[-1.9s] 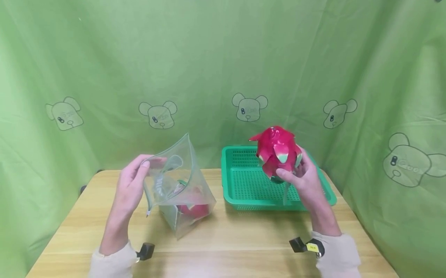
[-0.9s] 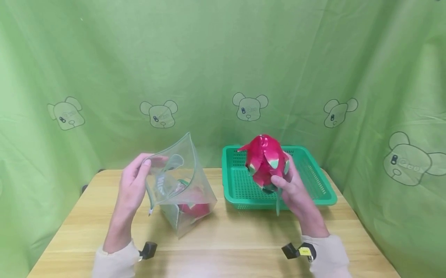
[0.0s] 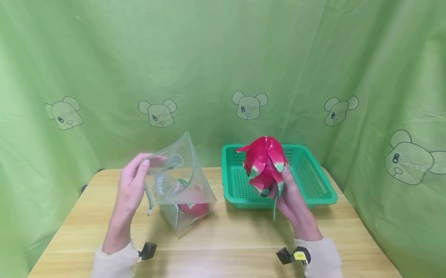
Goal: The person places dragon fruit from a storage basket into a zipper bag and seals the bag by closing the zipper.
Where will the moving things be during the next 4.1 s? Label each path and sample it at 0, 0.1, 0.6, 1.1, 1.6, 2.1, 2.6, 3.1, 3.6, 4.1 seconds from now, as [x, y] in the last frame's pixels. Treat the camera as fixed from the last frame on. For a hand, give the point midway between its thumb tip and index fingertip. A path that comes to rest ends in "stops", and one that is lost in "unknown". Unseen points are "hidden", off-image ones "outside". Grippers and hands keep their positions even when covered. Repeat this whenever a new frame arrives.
pink dragon fruit: [265, 164] [264, 165] [268, 161] [272, 161] [262, 160] [263, 158] [258, 152] [252, 148] [244, 143] [235, 138]
right hand: [283, 160] [281, 160] [283, 161] [287, 162] [279, 169] [282, 162] [281, 156] [279, 154] [275, 151] [268, 147]

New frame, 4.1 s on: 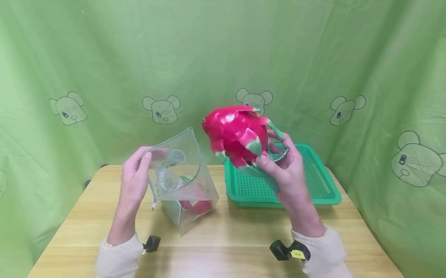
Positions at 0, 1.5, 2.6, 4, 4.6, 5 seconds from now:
pink dragon fruit: [239, 137] [186, 145] [189, 151] [190, 147] [187, 148] [186, 148]
left hand: [168, 151] [167, 153] [168, 155] [173, 169] [168, 170] [167, 168]
right hand: [273, 146] [217, 143] [214, 150] [212, 145] [208, 146] [205, 147]

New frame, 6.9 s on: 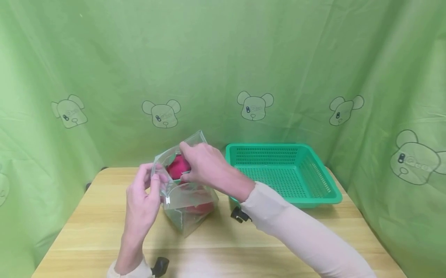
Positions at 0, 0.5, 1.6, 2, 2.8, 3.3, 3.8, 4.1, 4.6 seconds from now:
pink dragon fruit: [180, 167] [181, 174] [186, 176] [189, 177] [189, 177] [189, 177] [186, 177] [187, 174] [194, 170]
clear zipper bag: [187, 191] [186, 190] [185, 190] [188, 189] [187, 186] [187, 184] [186, 181] [186, 178] [185, 171]
left hand: [173, 171] [171, 172] [167, 169] [169, 169] [170, 170] [183, 174] [179, 187] [171, 184] [160, 167]
right hand: [194, 169] [195, 172] [203, 161] [216, 149] [214, 144] [210, 139] [212, 135] [217, 133] [228, 129]

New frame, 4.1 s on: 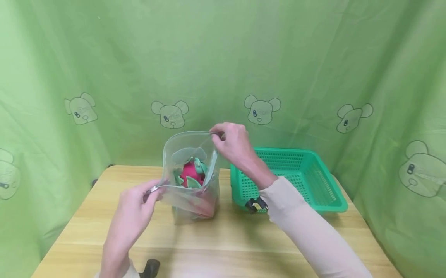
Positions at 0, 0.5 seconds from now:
left hand: [177, 184] [166, 166]
right hand: [223, 135] [235, 132]

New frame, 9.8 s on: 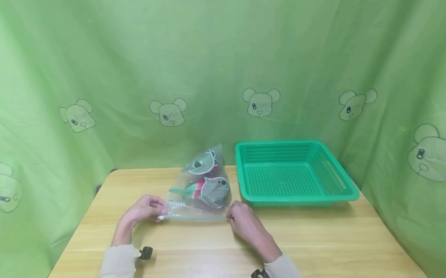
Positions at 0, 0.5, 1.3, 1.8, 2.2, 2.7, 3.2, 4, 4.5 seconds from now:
right hand: [241, 216] [247, 218] [231, 219] [215, 229] [197, 239] [185, 227] [181, 221] stops

